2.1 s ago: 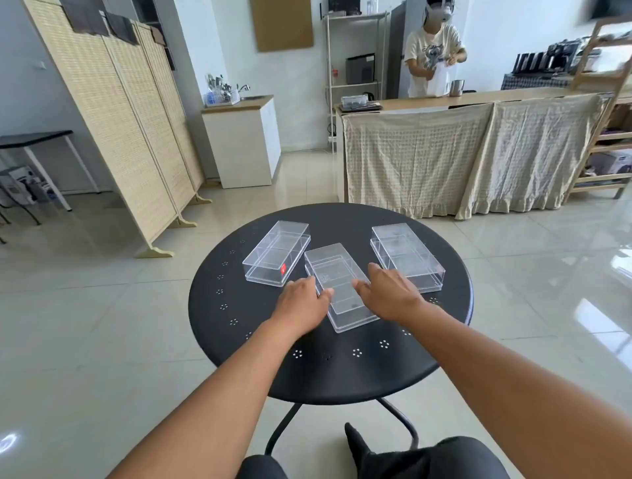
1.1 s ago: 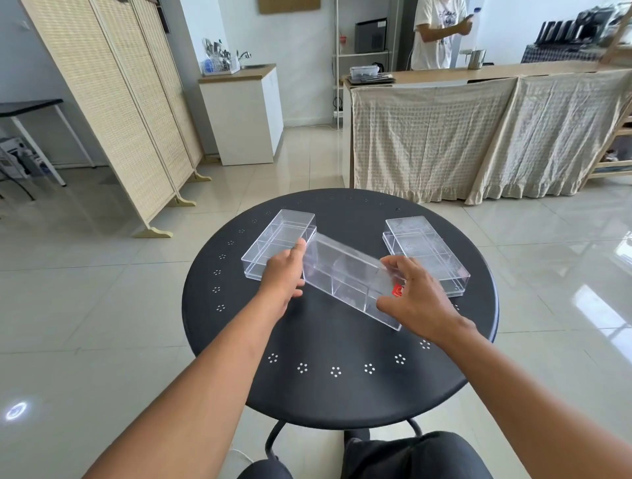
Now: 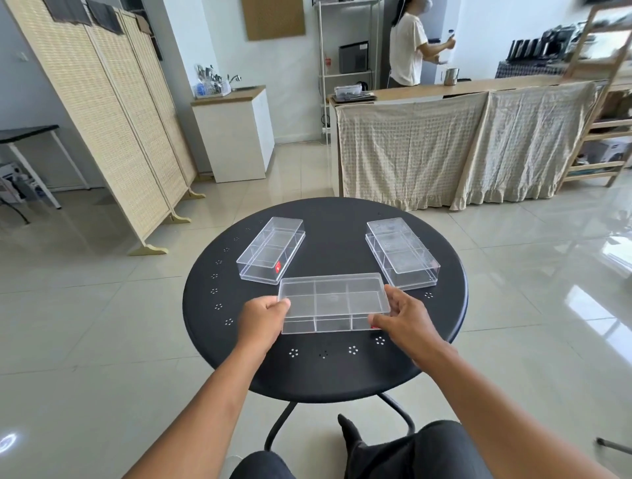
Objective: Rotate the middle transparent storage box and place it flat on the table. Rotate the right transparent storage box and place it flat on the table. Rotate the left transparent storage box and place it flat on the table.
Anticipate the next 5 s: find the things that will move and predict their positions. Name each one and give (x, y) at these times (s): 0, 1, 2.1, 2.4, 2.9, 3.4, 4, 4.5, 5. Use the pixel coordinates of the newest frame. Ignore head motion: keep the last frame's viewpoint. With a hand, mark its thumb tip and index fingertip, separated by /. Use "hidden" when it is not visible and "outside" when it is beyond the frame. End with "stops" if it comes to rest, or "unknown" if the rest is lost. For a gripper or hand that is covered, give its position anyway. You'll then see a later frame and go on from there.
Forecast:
clear plastic storage box: (402, 253) (397, 248) (384, 231) (384, 238) (383, 246) (389, 246) stops
clear plastic storage box: (272, 250) (272, 250) (272, 250) (272, 250) (272, 250) (272, 250) (257, 257) (258, 256) (267, 236)
left hand: (286, 300)/(283, 310) (374, 226)/(364, 233) (351, 240)/(343, 214) (348, 238)/(346, 230) (344, 247)/(340, 243) (251, 251)/(235, 268) (216, 255)/(214, 269) (222, 258)/(219, 258) (239, 244)/(230, 228)
right hand: (370, 321)/(368, 294) (438, 241)/(439, 260) (423, 209)/(426, 220) (424, 223)/(430, 229) (422, 241)/(425, 234) (312, 227)/(318, 223) (277, 227)/(291, 237) (277, 238)/(287, 239) (285, 212)/(302, 215)

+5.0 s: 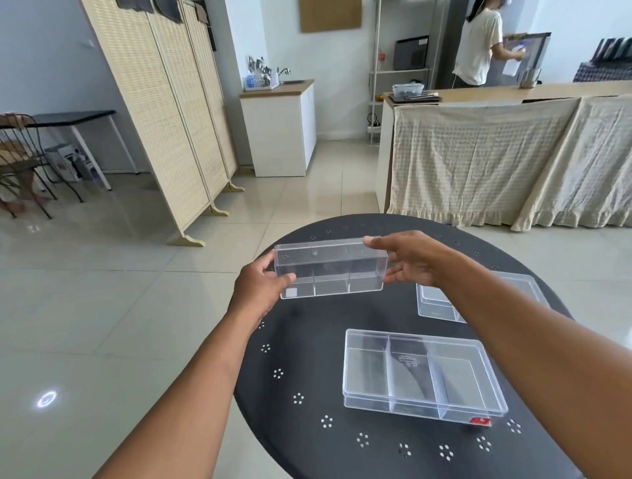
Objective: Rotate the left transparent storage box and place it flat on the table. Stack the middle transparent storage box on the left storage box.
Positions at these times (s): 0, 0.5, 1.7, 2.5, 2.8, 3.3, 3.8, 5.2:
clear plastic storage box: (421, 377) (421, 377) (421, 377) (421, 377) (421, 377) (421, 377) (413, 374) (308, 276)
clear plastic storage box: (330, 268) (337, 290) (317, 253) (312, 244) stops
left hand: (298, 277)/(287, 252) (295, 280)/(287, 282) (269, 250)/(275, 251) (271, 236)/(273, 243) (266, 258)/(273, 261) (338, 336)/(337, 344) (350, 360)/(343, 376) (266, 265)/(266, 272)
right hand: (359, 243)/(373, 244) (380, 271)/(388, 278) (365, 250)/(366, 258) (349, 236)/(353, 248) (364, 234)/(381, 245) (449, 306)/(455, 325) (481, 363)/(499, 398) (351, 261)/(355, 279)

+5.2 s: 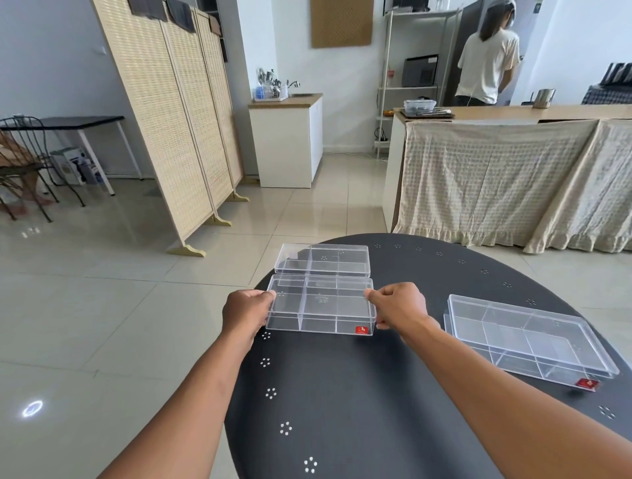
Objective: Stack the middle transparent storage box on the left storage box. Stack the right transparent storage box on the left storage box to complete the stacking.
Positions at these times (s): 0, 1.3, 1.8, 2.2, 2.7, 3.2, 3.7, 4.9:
clear plastic storage box: (526, 341) (526, 341) (526, 341) (524, 341) (501, 338) (402, 331) (307, 355) (310, 340)
left hand: (274, 290)/(274, 299) (258, 283)/(261, 289) (395, 294)/(392, 309) (472, 308)/(467, 323) (463, 325)/(455, 336) (337, 321)/(339, 336) (246, 349)/(246, 363) (255, 331)/(256, 333)
right hand: (370, 290)/(374, 311) (378, 281)/(386, 308) (562, 300)/(554, 320) outside/(629, 337) (600, 349)/(593, 371) (481, 339)/(482, 360) (372, 353)/(382, 382) (368, 336)/(372, 361)

